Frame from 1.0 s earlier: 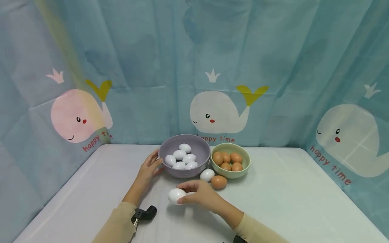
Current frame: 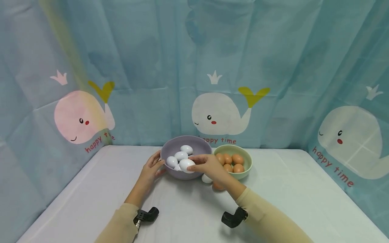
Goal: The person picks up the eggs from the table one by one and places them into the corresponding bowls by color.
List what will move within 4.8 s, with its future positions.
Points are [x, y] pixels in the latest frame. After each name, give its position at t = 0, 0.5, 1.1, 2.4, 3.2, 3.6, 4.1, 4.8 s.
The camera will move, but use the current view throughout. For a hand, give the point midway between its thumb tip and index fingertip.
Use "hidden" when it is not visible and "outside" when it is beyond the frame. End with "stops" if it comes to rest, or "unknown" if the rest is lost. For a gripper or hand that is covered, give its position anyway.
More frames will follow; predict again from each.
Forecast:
white egg: [187, 166] [188, 155] [183, 153] [183, 157] [183, 161] stops
right hand: [183, 164] [183, 153] [179, 152] [177, 157] [179, 158] [188, 150] [211, 165] [222, 181]

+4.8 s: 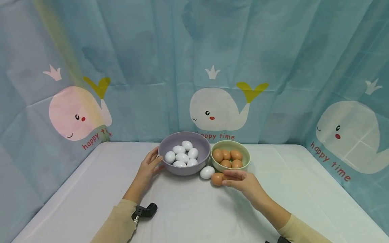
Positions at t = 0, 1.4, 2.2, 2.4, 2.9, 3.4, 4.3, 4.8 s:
brown egg: [218, 179] [217, 180] [215, 182] [215, 183] [219, 178] [228, 166] [233, 155] [232, 155]
right hand: [220, 177] [217, 184] [213, 182] [212, 183] [215, 178] [226, 164] [230, 153] [229, 154]

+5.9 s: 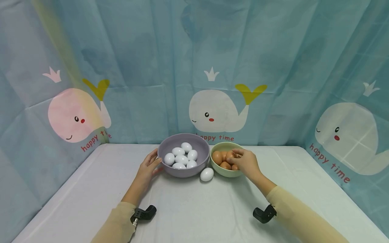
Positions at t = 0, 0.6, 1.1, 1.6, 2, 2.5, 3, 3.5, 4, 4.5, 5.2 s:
white egg: [207, 174] [207, 174] [207, 174] [207, 174] [205, 176] [206, 177] [206, 178] [207, 173] [200, 156] [189, 151] [187, 151]
right hand: [227, 155] [213, 168] [208, 180] [204, 181] [201, 181] [202, 178] [203, 178] [204, 173] [197, 155] [184, 152] [182, 151]

